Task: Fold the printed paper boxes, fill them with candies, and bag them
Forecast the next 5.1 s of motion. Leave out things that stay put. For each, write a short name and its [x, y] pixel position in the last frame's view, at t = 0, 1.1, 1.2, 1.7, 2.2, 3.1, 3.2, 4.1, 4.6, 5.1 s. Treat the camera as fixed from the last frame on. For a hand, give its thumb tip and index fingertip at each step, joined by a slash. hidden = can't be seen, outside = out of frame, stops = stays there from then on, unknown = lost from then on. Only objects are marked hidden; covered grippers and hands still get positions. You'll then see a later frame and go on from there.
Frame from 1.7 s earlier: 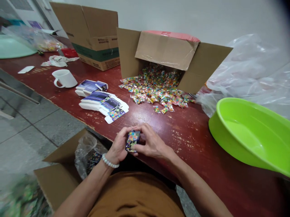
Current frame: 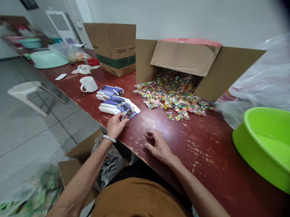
printed purple paper box: [128, 113] [147, 143] [149, 140] [155, 143] [154, 149] [149, 146] [148, 146] [140, 133] [149, 145] [145, 144]
wrapped colorful candy: [170, 115] [170, 115] [170, 115] [170, 115] [170, 115] [170, 115] [170, 115] [159, 125] [155, 130] hidden
left hand: [129, 119]/[126, 118] [159, 146]/[156, 144] [159, 144]/[156, 142] [156, 140]/[151, 130] [156, 138]/[151, 132] [148, 130]/[156, 139] [149, 129]/[156, 135] [142, 133]/[135, 129] [154, 151]/[156, 137] [149, 132]/[152, 133]
right hand: [147, 144]/[147, 133] [152, 138]/[150, 139] [155, 135]/[153, 137] [159, 134]/[158, 131] [157, 136]/[158, 135] [153, 136]/[152, 138] [152, 138]/[150, 139] [158, 124]/[159, 121] [155, 128]/[153, 127] [153, 133]/[151, 133]

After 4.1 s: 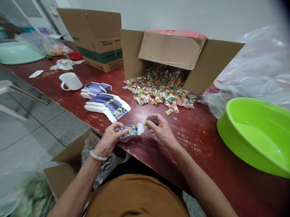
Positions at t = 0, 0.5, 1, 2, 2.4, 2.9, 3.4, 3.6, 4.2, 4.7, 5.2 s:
printed purple paper box: [130, 131] [138, 142] [135, 141] [135, 144] [131, 141] [96, 150] hidden hidden hidden hidden hidden
printed purple paper box: [117, 110] [117, 110] [117, 110] [117, 110] [117, 110] [117, 110] [119, 110] [118, 110] [129, 146] [132, 140] [134, 147]
wrapped colorful candy: [149, 121] [144, 127] hidden hidden hidden hidden hidden hidden hidden hidden hidden
left hand: [131, 131]/[124, 127] [143, 147]/[145, 134] [137, 129]/[142, 129] [133, 123]/[147, 126] [133, 125]/[139, 123] [96, 135]/[100, 132] [121, 116]/[115, 111] [120, 115]/[115, 111] [134, 149]/[142, 150] [139, 150]/[142, 148] [142, 146]/[140, 160]
right hand: [147, 120]/[148, 117] [144, 124]/[142, 123] [142, 129]/[140, 129] [137, 133]/[139, 133] [131, 156]/[132, 128] [122, 155]/[123, 130] [138, 140]/[137, 132] [138, 139]/[137, 132] [133, 135]/[133, 123] [136, 135]/[140, 119] [140, 142]/[140, 142]

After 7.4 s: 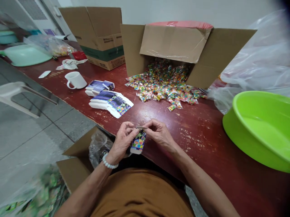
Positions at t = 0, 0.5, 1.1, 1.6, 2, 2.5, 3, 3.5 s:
printed purple paper box: [139, 140] [137, 140] [135, 140] [135, 131] [130, 135] [134, 141] [140, 143] [139, 144]
wrapped colorful candy: [172, 107] [172, 107] [172, 107] [171, 107] [150, 123] hidden hidden hidden
left hand: [140, 129]/[136, 128] [135, 124]/[145, 125] [137, 123]/[144, 124] [139, 128]/[134, 122] [133, 139]/[130, 137] [141, 146]/[142, 132] [142, 133]/[145, 133] [136, 125]/[148, 127]
right hand: [143, 129]/[144, 130] [139, 130]/[144, 130] [139, 131]/[138, 134] [169, 110]/[169, 107] [151, 119]/[151, 117] [139, 131]/[137, 126] [141, 134]/[143, 130] [139, 136]/[143, 132]

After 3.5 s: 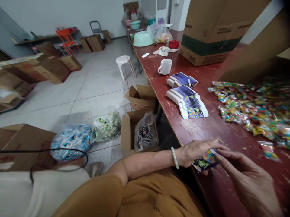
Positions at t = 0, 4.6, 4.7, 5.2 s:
printed purple paper box: [193, 107] outside [289, 181] [282, 182]
left hand: [218, 142]/[232, 154] outside outside outside
right hand: [216, 155]/[217, 152] outside outside outside

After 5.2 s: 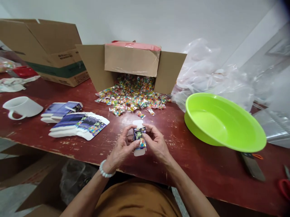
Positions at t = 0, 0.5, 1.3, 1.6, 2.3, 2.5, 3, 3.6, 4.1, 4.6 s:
printed purple paper box: [140, 139] [131, 145] [124, 144] [123, 145] [112, 141] [112, 140] [117, 150] [115, 149] [116, 149] [108, 158]
wrapped colorful candy: [141, 115] [141, 115] [141, 115] [141, 115] [127, 130] [121, 137] [121, 140] hidden hidden hidden
left hand: [142, 140]/[137, 127] [132, 135]/[128, 128] [122, 131]/[132, 141] [121, 131]/[130, 132] [112, 134]/[107, 131] [110, 135]/[103, 135] [120, 151]/[120, 143] [119, 143]/[121, 140] [116, 138]/[121, 141] [103, 144]/[112, 140]
right hand: [143, 134]/[142, 126] [134, 134]/[135, 130] [126, 132]/[127, 134] [125, 136]/[124, 138] [130, 128]/[131, 129] [127, 135]/[126, 137] [128, 136]/[125, 139] [123, 137]/[121, 132] [117, 142]/[118, 137] [108, 151]/[109, 147]

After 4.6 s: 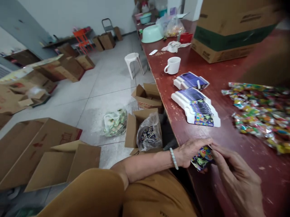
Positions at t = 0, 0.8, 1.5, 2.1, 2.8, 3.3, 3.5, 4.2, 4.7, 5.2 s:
printed purple paper box: [202, 157] [195, 146] [166, 127] hidden hidden hidden hidden hidden hidden hidden
printed purple paper box: [202, 115] [202, 115] [202, 115] [202, 110] [205, 112] [225, 157] [231, 161] [235, 153] [228, 161] [216, 157]
left hand: [210, 140]/[223, 149] [206, 130]/[212, 138] [170, 119]/[170, 117] [195, 118]/[195, 108] [195, 119]/[194, 108] [236, 165]/[233, 170] [245, 180]/[236, 174] [245, 157]/[228, 130] [241, 153]/[232, 150] [229, 139]/[232, 149]
right hand: [214, 155]/[211, 149] [204, 146]/[201, 139] [199, 142]/[210, 126] [203, 117]/[218, 116] [220, 118]/[220, 120] [252, 145]/[242, 143] [264, 150]/[248, 145] [253, 151]/[254, 143] [249, 154]/[246, 147] [238, 153]/[230, 151]

